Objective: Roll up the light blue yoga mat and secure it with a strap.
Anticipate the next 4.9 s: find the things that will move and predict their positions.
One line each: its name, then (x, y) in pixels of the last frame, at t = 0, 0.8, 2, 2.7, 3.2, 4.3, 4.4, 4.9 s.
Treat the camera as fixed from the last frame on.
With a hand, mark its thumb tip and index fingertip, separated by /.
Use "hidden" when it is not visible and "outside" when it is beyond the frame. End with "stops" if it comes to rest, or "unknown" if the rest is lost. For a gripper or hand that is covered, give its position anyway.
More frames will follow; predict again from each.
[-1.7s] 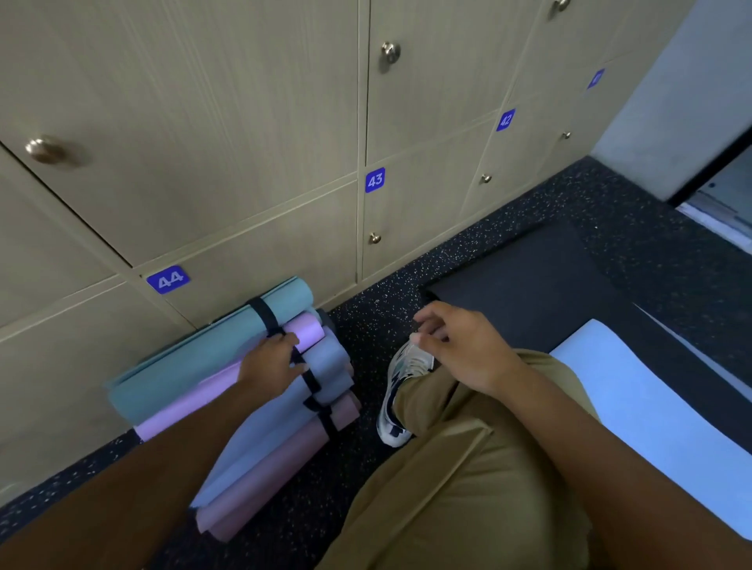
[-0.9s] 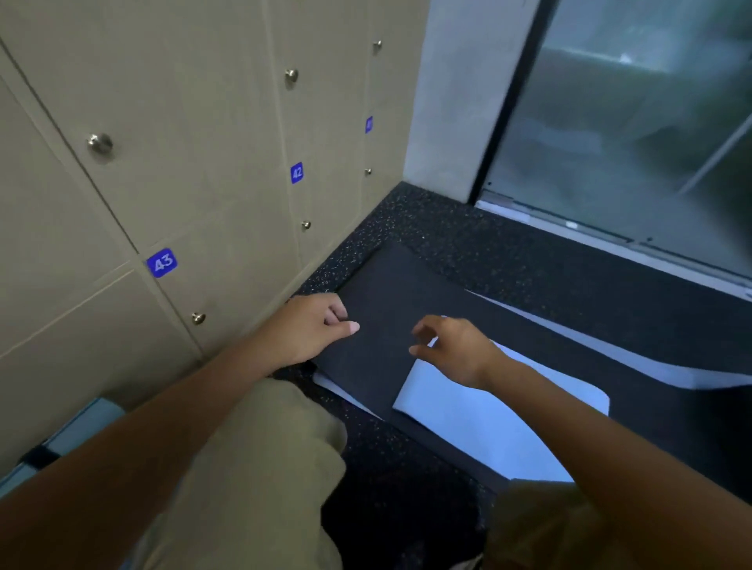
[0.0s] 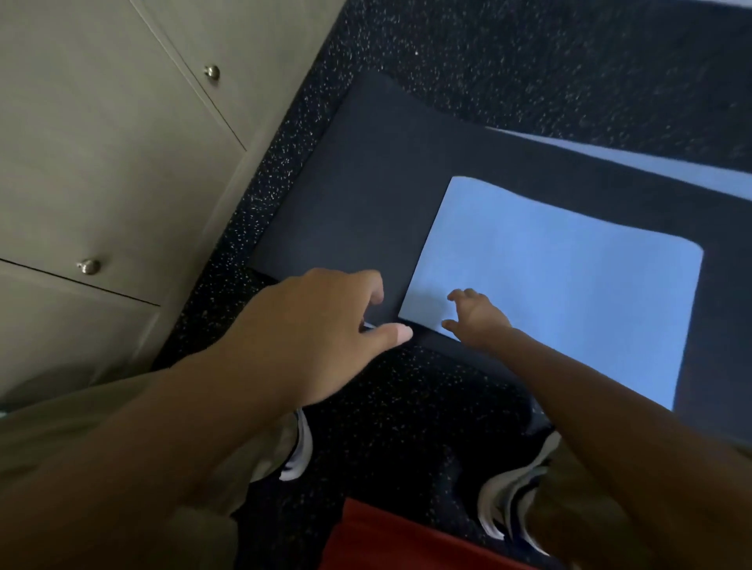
light blue yoga mat: (558, 286) (560, 286) (748, 278) (706, 305) (584, 300) (509, 381) (512, 387) hidden
left hand: (414, 327)/(386, 304) (424, 335)/(392, 313) (552, 330)/(506, 238) (487, 306)/(508, 311) (465, 210)/(473, 202) (426, 158)/(397, 175) (392, 130)/(358, 153) unknown
right hand: (445, 321)/(453, 297) (452, 340)/(456, 298) (682, 268)/(624, 237) (622, 256)/(582, 232) (529, 379)/(536, 307) (545, 185)/(569, 169) (682, 193)/(683, 195) unknown

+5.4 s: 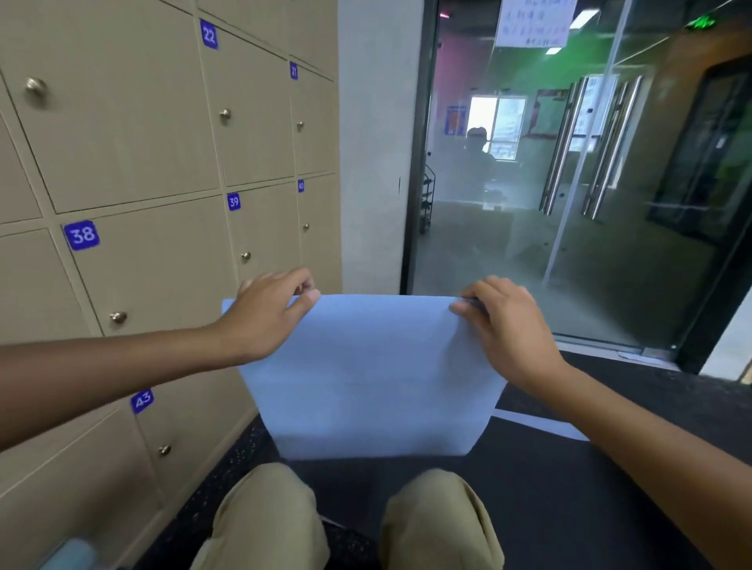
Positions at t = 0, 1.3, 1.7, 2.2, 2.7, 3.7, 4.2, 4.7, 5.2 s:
light blue yoga mat: (376, 374) outside outside outside outside outside outside outside (346, 565)
left hand: (310, 290)/(303, 303) outside outside outside outside outside outside outside outside
right hand: (459, 302)/(466, 311) outside outside outside outside outside outside outside outside

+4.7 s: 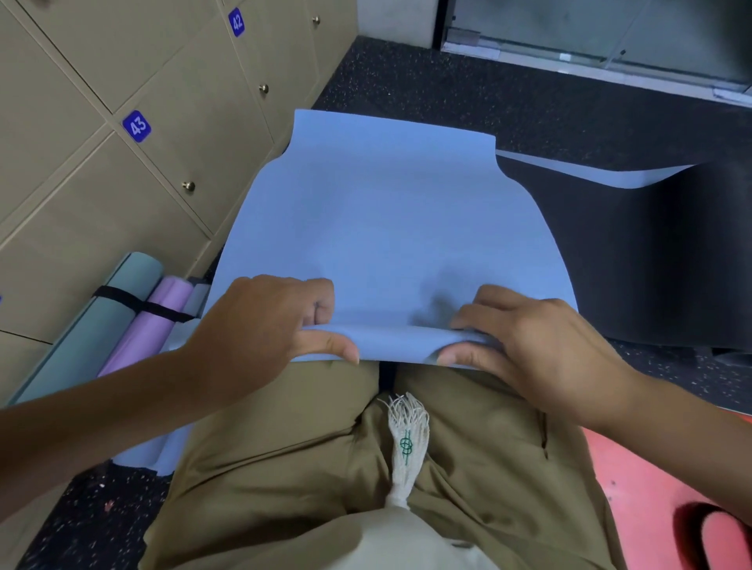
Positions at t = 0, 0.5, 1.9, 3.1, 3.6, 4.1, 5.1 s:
light blue yoga mat: (390, 249) (386, 238) (391, 224) (390, 193) (398, 185) (392, 178) (392, 164)
left hand: (359, 357)/(310, 327) (362, 343)/(316, 318) (361, 299)/(343, 289) (380, 238)/(358, 245) (383, 212)/(376, 216) (396, 236)/(377, 216) (392, 218)/(381, 186)
right hand: (443, 349)/(461, 339) (439, 335)/(476, 334) (428, 320)/(452, 292) (429, 234)/(438, 231) (422, 221)/(444, 226) (420, 198)/(442, 212) (440, 167)/(445, 203)

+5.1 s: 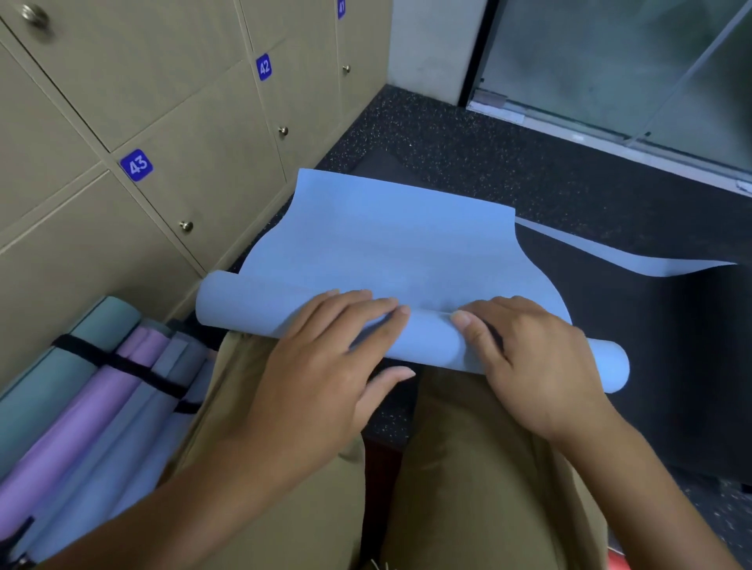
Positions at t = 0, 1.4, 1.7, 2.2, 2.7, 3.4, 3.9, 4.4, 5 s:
light blue yoga mat: (409, 288) (416, 259) (425, 261) (422, 256) (419, 248) (462, 200) (447, 470) outside outside
left hand: (402, 359)/(393, 312) (417, 287)/(393, 251) (424, 254)/(397, 246) (419, 245)/(376, 237) (412, 275)/(367, 226) (431, 233)/(387, 135) (384, 565)/(341, 395) outside outside
right hand: (469, 308)/(467, 339) (454, 265)/(464, 272) (467, 273)/(482, 255) (461, 230)/(482, 261) (440, 278)/(468, 244) (506, 243)/(552, 169) outside/(586, 463) outside outside

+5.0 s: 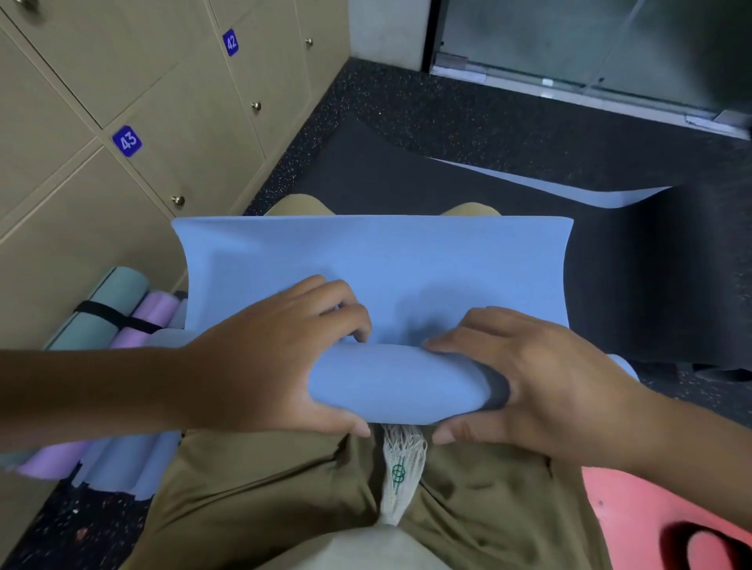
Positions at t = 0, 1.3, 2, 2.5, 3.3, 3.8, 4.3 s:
light blue yoga mat: (390, 347) (390, 301) (400, 271) (397, 249) (421, 223) (416, 200) (473, 88)
left hand: (373, 432)/(360, 351) (383, 342)/(380, 278) (386, 310)/(384, 258) (406, 282)/(388, 224) (430, 271)/(406, 189) (436, 236)/(407, 189) (484, 127)/(459, 100)
right hand: (435, 445)/(423, 361) (442, 294)/(429, 290) (435, 248)/(428, 258) (454, 254)/(452, 233) (452, 195)/(450, 193) (509, 184)/(532, 140) (630, 9)/outside

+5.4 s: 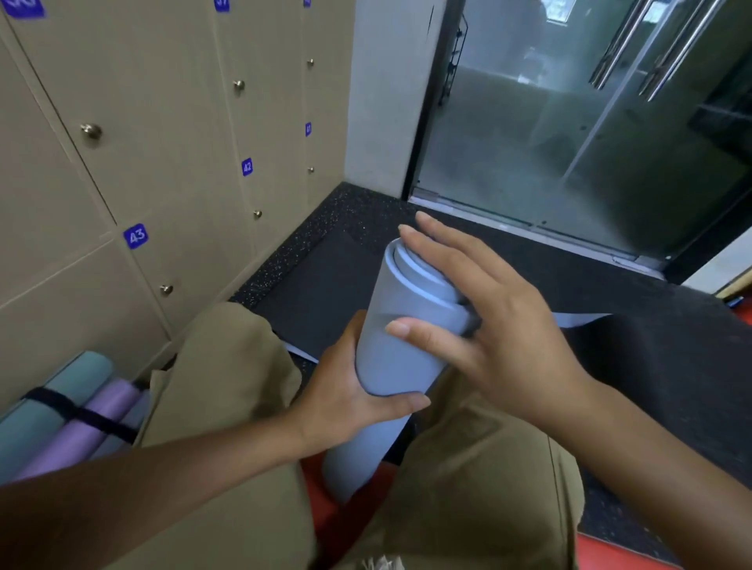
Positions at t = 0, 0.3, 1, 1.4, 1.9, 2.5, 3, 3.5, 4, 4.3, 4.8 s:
light blue yoga mat: (391, 364) (403, 360) (414, 345) (446, 337) (526, 369) (523, 390) (511, 390) (503, 383) (488, 376) (480, 373) (466, 373)
black loop strap: hidden hidden hidden hidden outside outside outside outside (739, 477) (700, 432) (673, 430)
left hand: (427, 399)/(395, 322) (437, 384)/(402, 309) (467, 336)/(417, 272) (506, 342)/(472, 280) (609, 410)/(587, 355) (638, 467)/(604, 399) (619, 460)/(591, 392) (615, 455)/(584, 389) (615, 460)/(586, 393) (622, 447)/(580, 391) (621, 436)/(584, 393)
right hand: (398, 323)/(410, 231) (416, 338)/(421, 234) (438, 274)/(436, 224) (495, 287)/(502, 232) (637, 390)/(651, 332) outside outside outside (677, 515)/(708, 467) (632, 478)/(663, 417) (607, 482)/(637, 400)

